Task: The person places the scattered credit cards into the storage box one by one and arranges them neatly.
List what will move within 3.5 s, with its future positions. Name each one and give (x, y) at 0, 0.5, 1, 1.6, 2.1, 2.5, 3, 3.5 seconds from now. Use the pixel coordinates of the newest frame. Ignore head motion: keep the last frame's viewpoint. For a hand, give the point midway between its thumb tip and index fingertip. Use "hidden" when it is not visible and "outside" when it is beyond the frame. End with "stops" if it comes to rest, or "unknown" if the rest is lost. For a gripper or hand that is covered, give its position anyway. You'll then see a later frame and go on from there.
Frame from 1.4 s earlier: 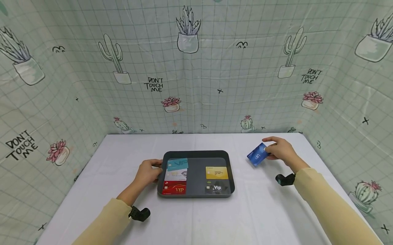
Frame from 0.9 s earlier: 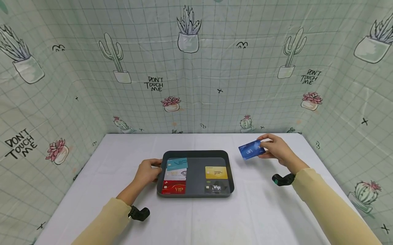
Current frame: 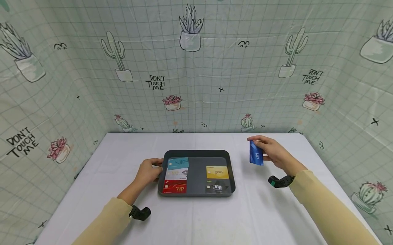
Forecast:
blue VIP card: (256, 153) (247, 153) (242, 148) (220, 156) (217, 156) (216, 155) (215, 157) hidden
right hand: (252, 140) (252, 145) (245, 142) (223, 150) (219, 151) stops

